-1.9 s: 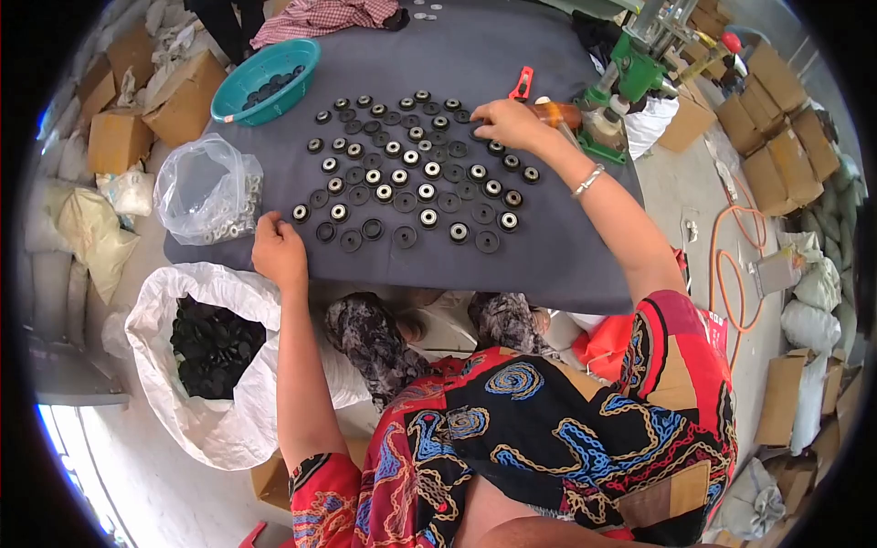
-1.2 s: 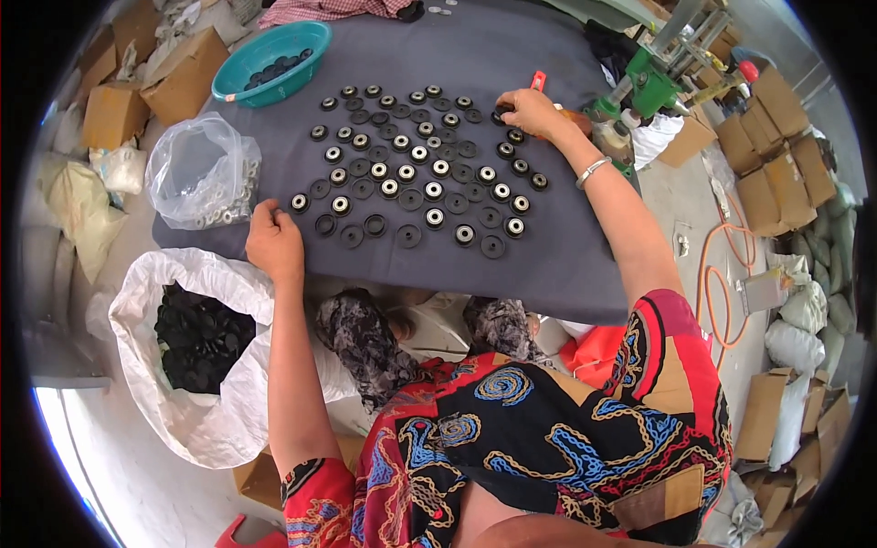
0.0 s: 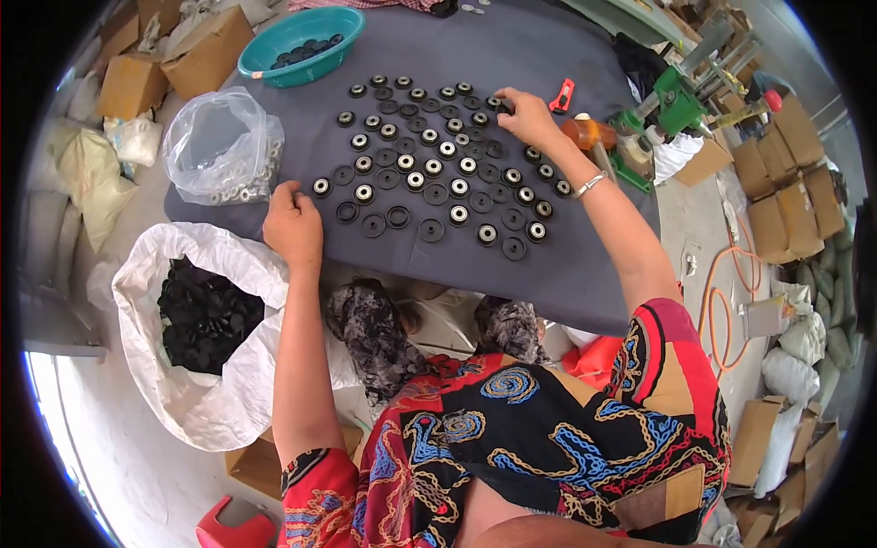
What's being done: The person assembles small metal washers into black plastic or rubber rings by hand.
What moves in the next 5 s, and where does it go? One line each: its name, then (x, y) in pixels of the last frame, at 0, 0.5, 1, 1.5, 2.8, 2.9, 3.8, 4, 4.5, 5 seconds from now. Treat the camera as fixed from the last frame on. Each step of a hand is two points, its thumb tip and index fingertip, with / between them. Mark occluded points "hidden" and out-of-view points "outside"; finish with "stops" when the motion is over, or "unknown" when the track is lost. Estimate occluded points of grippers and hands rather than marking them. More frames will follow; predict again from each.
black round cap: (504, 107) (512, 128) (497, 97) hidden hidden hidden hidden hidden hidden hidden
black round cap: (471, 101) (471, 101) (471, 101) (471, 101) (472, 79) (473, 78) (460, 85) hidden hidden hidden
left hand: (297, 194)/(297, 185) (297, 195)/(297, 185) (297, 195)/(298, 186) (297, 192)/(297, 182) (298, 197)/(299, 188) (299, 196)/(300, 188) (306, 191)/(307, 182) (299, 187)/(299, 178) (320, 189)/(314, 188) (304, 197)/(302, 188)
right hand: (502, 119)/(504, 107) (518, 136)/(513, 120) (497, 105)/(492, 91) (482, 99)/(487, 86) (475, 88)/(472, 74) (474, 87)/(470, 73) (461, 91)/(454, 82) (452, 78)/(454, 72) (469, 97)/(469, 85) (457, 105)/(462, 89)

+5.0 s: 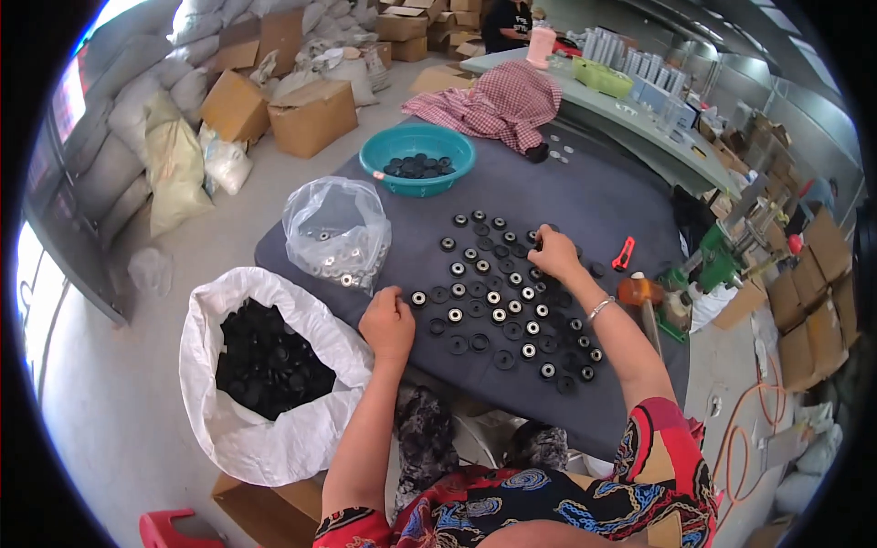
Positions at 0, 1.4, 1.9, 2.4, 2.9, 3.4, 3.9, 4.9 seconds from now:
black round cap: hidden (519, 247) (525, 245) (532, 243) (513, 226) (516, 223) hidden hidden
black round cap: (481, 229) (481, 229) (481, 229) (481, 229) (481, 229) (481, 229) (477, 217) (497, 220)
right hand: (535, 251)/(541, 237) (538, 235)/(533, 224) (514, 252)/(525, 244) (528, 253)/(530, 239) (512, 234)/(513, 220) (517, 231)/(519, 220) (478, 222)/(483, 215) (495, 244)/(496, 230)

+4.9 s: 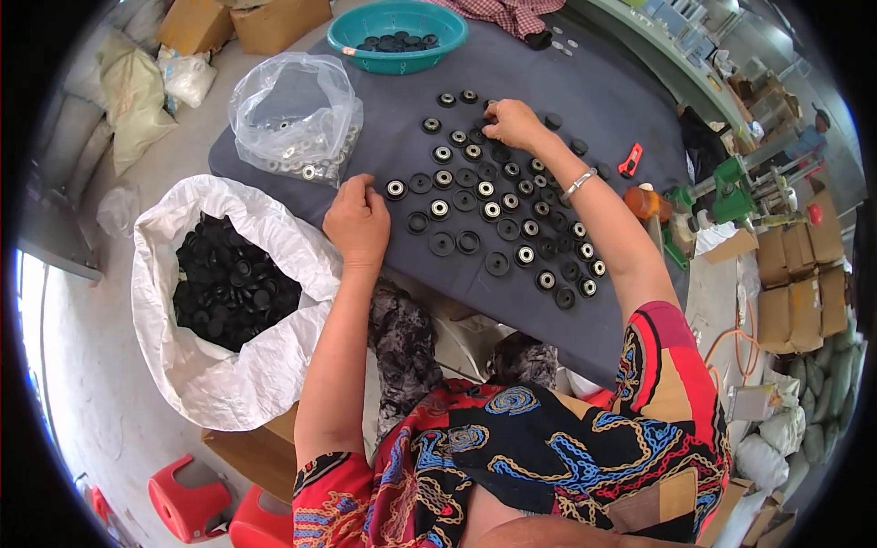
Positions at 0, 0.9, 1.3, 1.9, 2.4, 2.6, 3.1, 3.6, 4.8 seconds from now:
black round cap: hidden hidden hidden hidden (475, 131) (478, 108) (484, 122) (459, 88) hidden
right hand: (486, 131)/(487, 116) (496, 106)/(492, 93) (494, 108)/(491, 95) (488, 118)/(476, 101) (480, 139)/(473, 125) (477, 121)/(479, 104) (487, 130)/(486, 121) (467, 93)/(467, 85) (496, 111)/(489, 96)

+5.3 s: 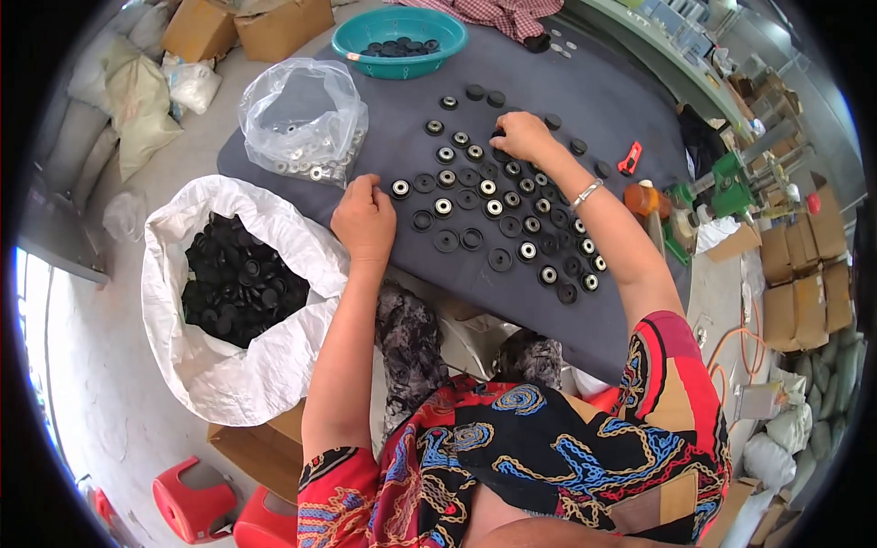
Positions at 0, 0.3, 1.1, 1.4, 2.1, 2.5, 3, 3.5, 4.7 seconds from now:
black round cap: (499, 134) (485, 120) (456, 100) (447, 98) stops
black round cap: hidden hidden hidden hidden hidden hidden hidden (492, 124) (433, 119)
right hand: (497, 142)/(500, 133) (481, 134)/(481, 119) (459, 110)/(456, 95) (449, 105)/(448, 94) (495, 158)/(498, 143) (487, 125)/(480, 117) (493, 125)/(483, 117) (486, 137)/(483, 120) (434, 126)/(432, 112)

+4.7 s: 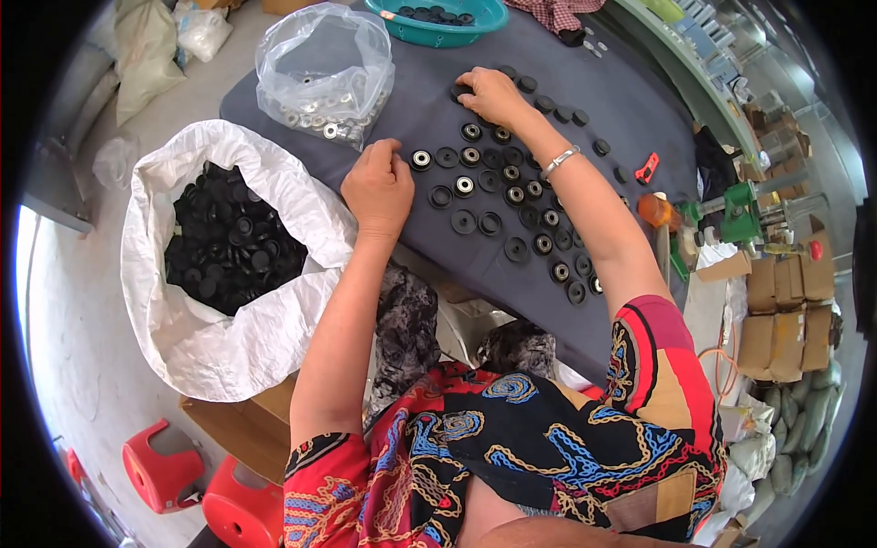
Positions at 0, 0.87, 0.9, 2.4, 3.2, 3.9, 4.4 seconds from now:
black round cap: hidden (511, 97) (517, 100) (487, 104) stops
left hand: (392, 155)/(394, 149) (379, 149)/(380, 133) (380, 148)/(380, 133) (382, 148)/(387, 139) (377, 146)/(379, 137) stops
right hand: (459, 99)/(459, 85) (491, 112)/(494, 95) (499, 112)/(502, 96) (529, 143)/(528, 131) (574, 192)/(576, 176) (589, 183)/(580, 170) (585, 180)/(586, 172)

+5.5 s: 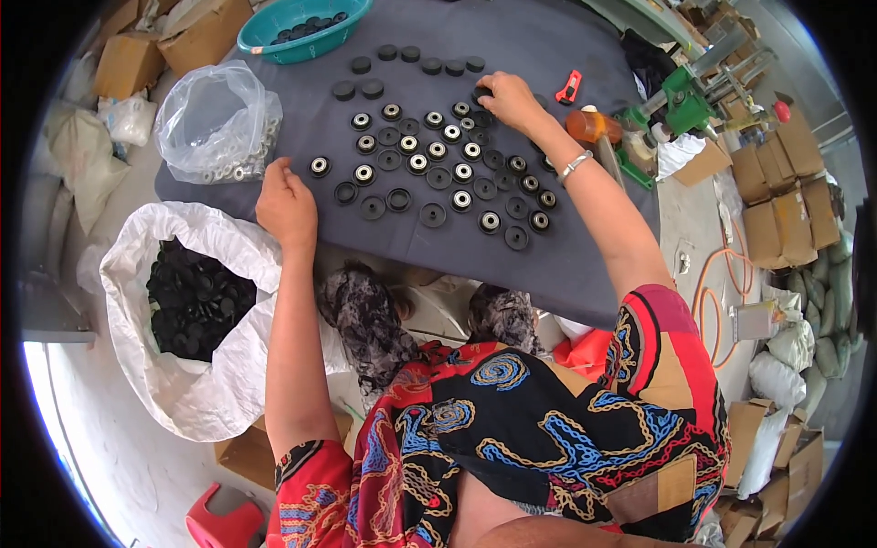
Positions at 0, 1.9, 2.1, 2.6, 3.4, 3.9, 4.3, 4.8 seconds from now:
small metal washer: hidden hidden hidden hidden (427, 174) (395, 190) stops
right hand: (480, 100)/(477, 87) (457, 112)/(452, 99) (454, 102)/(450, 88) (468, 126)/(463, 117) (436, 183)/(431, 171) (404, 197)/(397, 189) (402, 196)/(401, 197) (594, 184)/(610, 180)

